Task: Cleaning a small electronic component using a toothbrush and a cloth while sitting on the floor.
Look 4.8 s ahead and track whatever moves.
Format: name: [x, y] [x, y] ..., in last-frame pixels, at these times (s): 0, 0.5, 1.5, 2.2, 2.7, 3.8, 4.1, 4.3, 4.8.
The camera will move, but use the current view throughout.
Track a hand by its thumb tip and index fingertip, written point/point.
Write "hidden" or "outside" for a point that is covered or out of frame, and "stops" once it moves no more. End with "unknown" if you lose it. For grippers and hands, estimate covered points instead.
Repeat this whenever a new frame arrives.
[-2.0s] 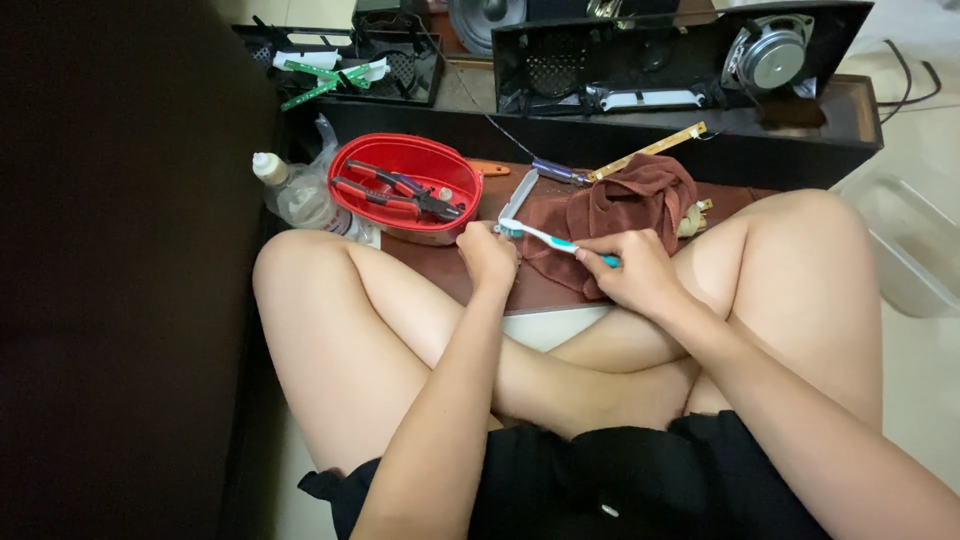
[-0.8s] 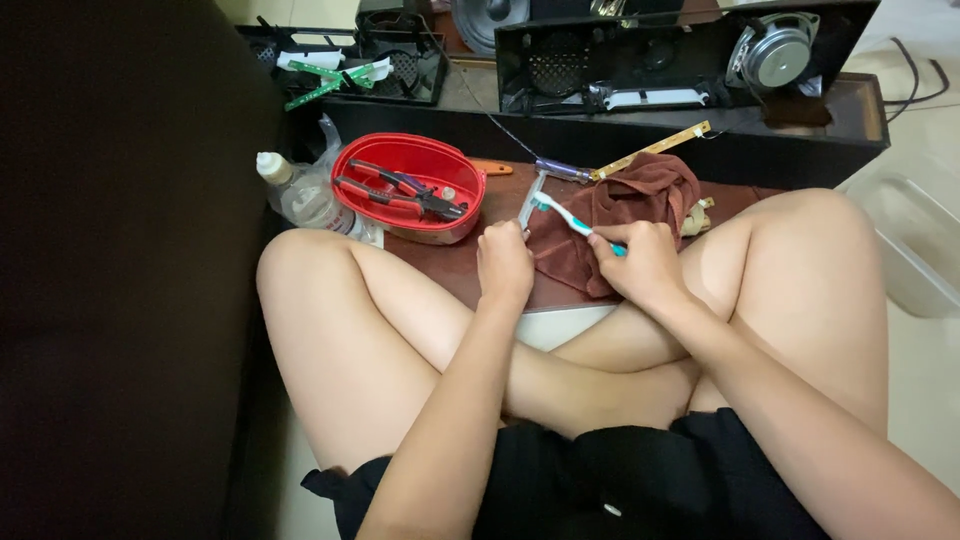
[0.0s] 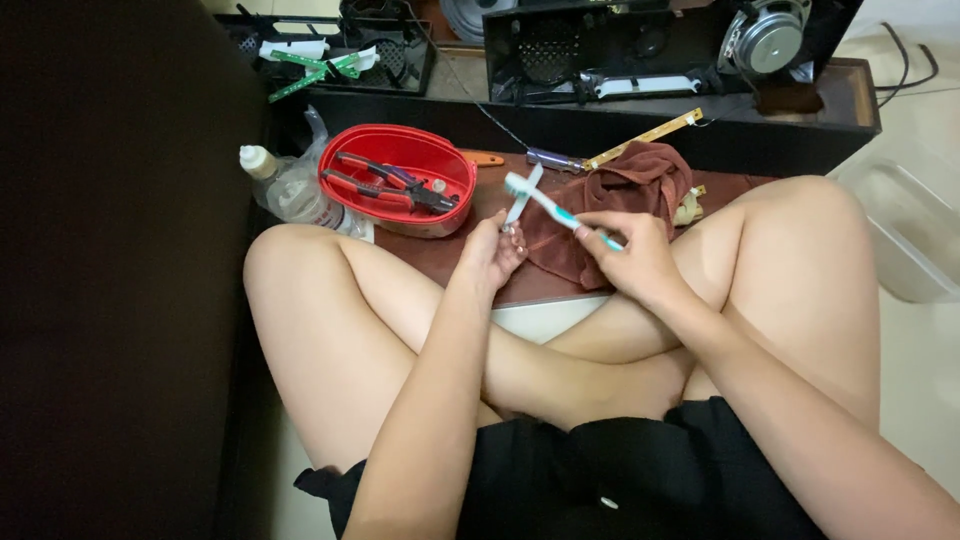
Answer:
white and teal toothbrush: [564, 216] [575, 212] [564, 225] [581, 210] [576, 205] [585, 188] [584, 181] [592, 177] [578, 193]
left hand: [503, 213]/[521, 226] [505, 215]/[508, 227] [509, 228]/[522, 260] [517, 228]/[511, 220] [503, 210]/[532, 228] [501, 208]/[527, 227] [501, 206]/[528, 226] [507, 207]/[533, 228] [509, 210]/[530, 230]
right hand: [578, 233]/[573, 220] [589, 228]/[578, 209] [582, 240]/[570, 225] [595, 226]/[589, 206] [590, 223]/[583, 206] [601, 208]/[592, 189] [600, 200]/[590, 181] [607, 194]/[601, 176] [595, 206]/[592, 192]

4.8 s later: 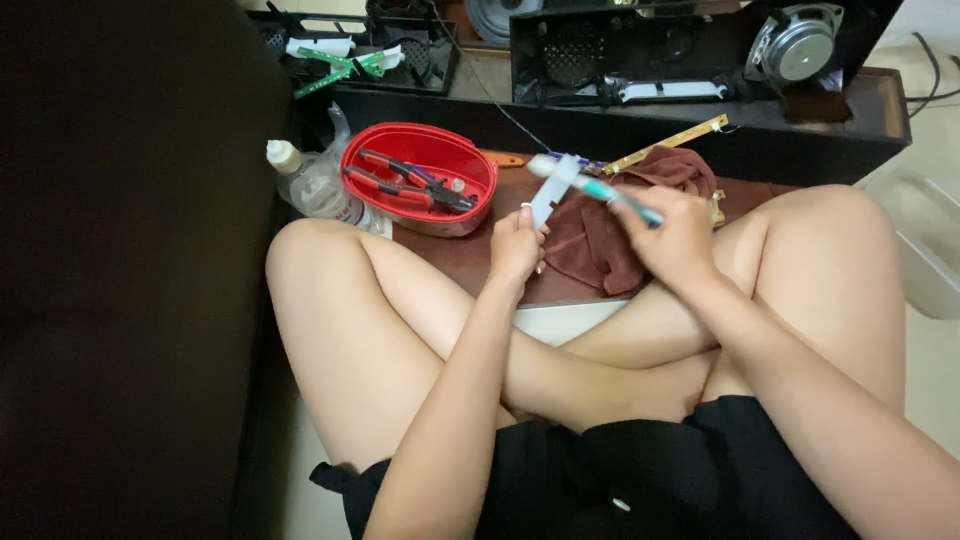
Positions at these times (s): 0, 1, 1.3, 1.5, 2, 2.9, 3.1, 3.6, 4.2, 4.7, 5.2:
white and teal toothbrush: [597, 191] [630, 172] [619, 171] [636, 167] [642, 169] [619, 201] [638, 186] [662, 179] [789, 184] [902, 189] [902, 189]
pale translucent plastic strip: [552, 192] [545, 175] [554, 180] [548, 185] [562, 217] [547, 192] [551, 188] [559, 185] [613, 184] [601, 187] [588, 221]
left hand: [526, 207]/[547, 227] [519, 195]/[548, 212] [527, 196]/[555, 216] [528, 199]/[564, 220] [556, 201]/[548, 216] [564, 190]/[555, 196] [563, 187]/[554, 192] [570, 182]/[564, 189] [624, 184]/[618, 187] [618, 184]/[607, 190] [588, 239]/[571, 238]
right hand: [615, 204]/[611, 189] [645, 188]/[642, 172] [637, 187]/[634, 173] [652, 185]/[649, 170] [655, 188]/[656, 172] [638, 212]/[636, 197] [655, 201]/[655, 187] [679, 201]/[679, 190] outside/[959, 169] [641, 171]/[633, 185] [611, 192]/[607, 206]

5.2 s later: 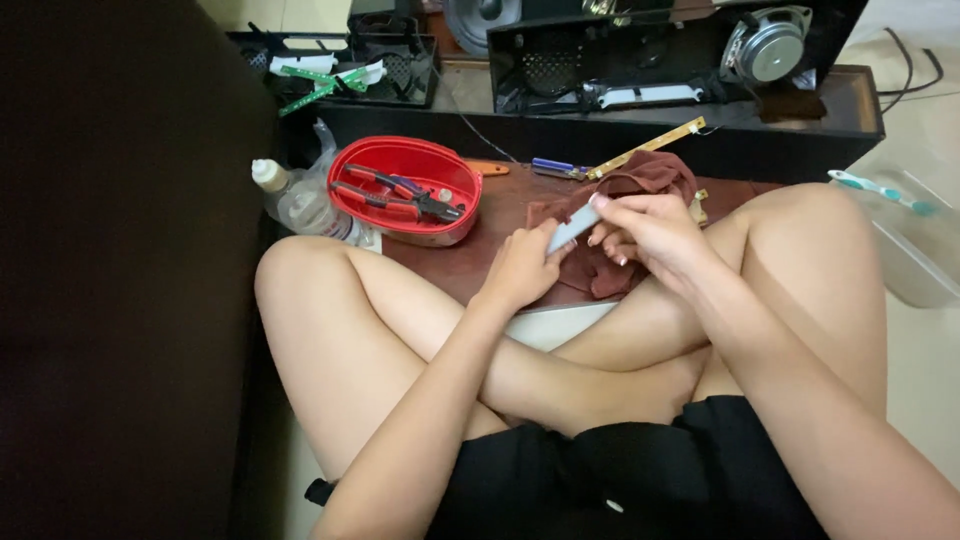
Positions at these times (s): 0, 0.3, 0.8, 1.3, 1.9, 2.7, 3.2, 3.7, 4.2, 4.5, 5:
pale translucent plastic strip: [571, 228] [527, 211] [519, 238] hidden hidden [531, 225] [539, 225] [557, 209] [557, 222] stops
brown cloth: [618, 218] [612, 221] [573, 232] [599, 232] [585, 224] [579, 228] [583, 222] [600, 224] [597, 229] stops
left hand: [573, 246]/[557, 245] [551, 239]/[542, 242] [532, 255]/[527, 245] [559, 268]/[555, 265] [569, 268]/[554, 265] [563, 281]/[543, 256] [573, 292]/[550, 265] [536, 217]/[543, 224] [538, 223]/[548, 241] stops
right hand: [592, 200]/[589, 213] [642, 204]/[655, 152] [562, 211]/[555, 211] [549, 216]/[565, 236] [536, 247]/[541, 210] [555, 249]/[555, 230] [573, 213]/[575, 211] [603, 192]/[601, 179] [598, 210]/[591, 196] [575, 214]/[585, 188] [613, 199]/[605, 201]

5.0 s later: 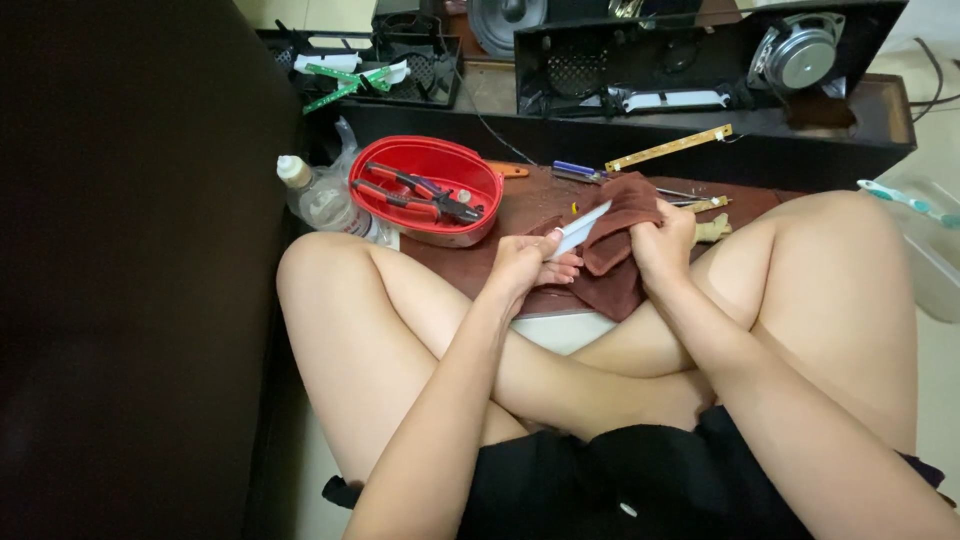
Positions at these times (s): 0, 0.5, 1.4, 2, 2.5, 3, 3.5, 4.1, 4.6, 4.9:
pale translucent plastic strip: [579, 231] [531, 198] [579, 184] [551, 236] [582, 242] [546, 177] [599, 193] [592, 212] [588, 211] [602, 231]
brown cloth: [615, 237] [616, 237] [608, 227] [602, 246] [625, 230] [642, 224] [616, 232] [623, 229] [624, 227] [634, 222]
left hand: [561, 231]/[569, 250] [506, 208]/[518, 216] [583, 229]/[589, 281] [554, 201]/[553, 203] [582, 243]/[578, 242] [527, 196]/[542, 212] [592, 249]/[600, 262] [593, 226]/[597, 249] [590, 220]/[591, 243] [608, 232]/[602, 256]
right hand: [638, 206]/[630, 207] [666, 191]/[664, 199] [628, 204]/[632, 206] [639, 195]/[644, 194] [637, 185]/[643, 180] [655, 191]/[661, 183] [613, 218]/[621, 203] [605, 218]/[615, 200] stops

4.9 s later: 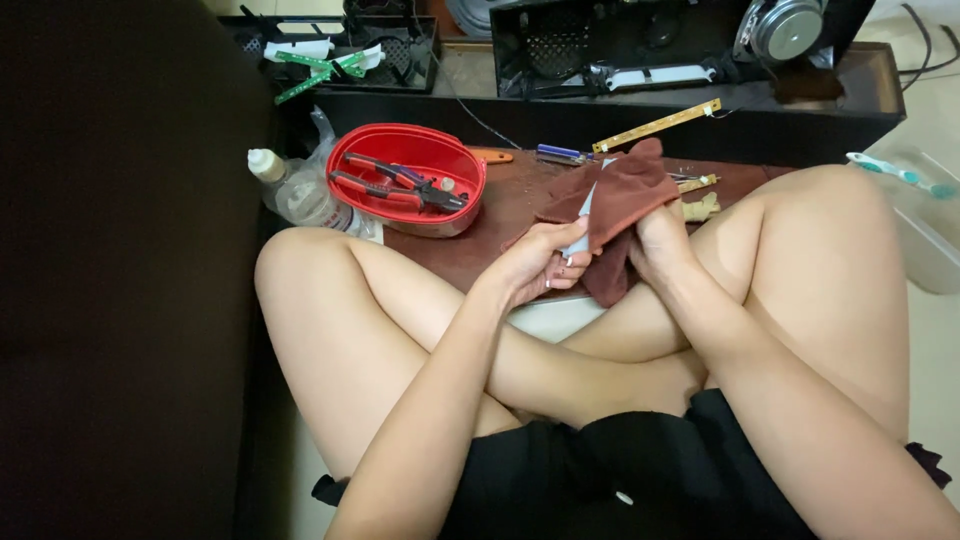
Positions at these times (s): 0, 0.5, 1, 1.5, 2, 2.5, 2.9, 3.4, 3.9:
pale translucent plastic strip: [585, 216] [582, 242] [603, 221] [552, 163] [586, 179] [590, 217] [569, 161] [570, 187] [578, 186]
brown cloth: [619, 206] [611, 184] [652, 181] [577, 220] [597, 229] [631, 208] [586, 227] [598, 227] [605, 212]
left hand: [591, 218]/[587, 242] [592, 224]/[595, 253] [596, 235]/[599, 264] [553, 235]/[545, 237] [562, 251]/[562, 252] [586, 243]/[566, 257] [563, 226]/[551, 242] [558, 223]/[554, 234] [572, 212]/[568, 222]
right hand: [590, 205]/[598, 180] [587, 203]/[594, 175] [611, 197]/[609, 175] [577, 182]/[563, 178] [588, 210]/[596, 191] [619, 164]/[624, 157] [584, 216]/[581, 166] [595, 199]/[595, 182] [611, 207]/[604, 168]

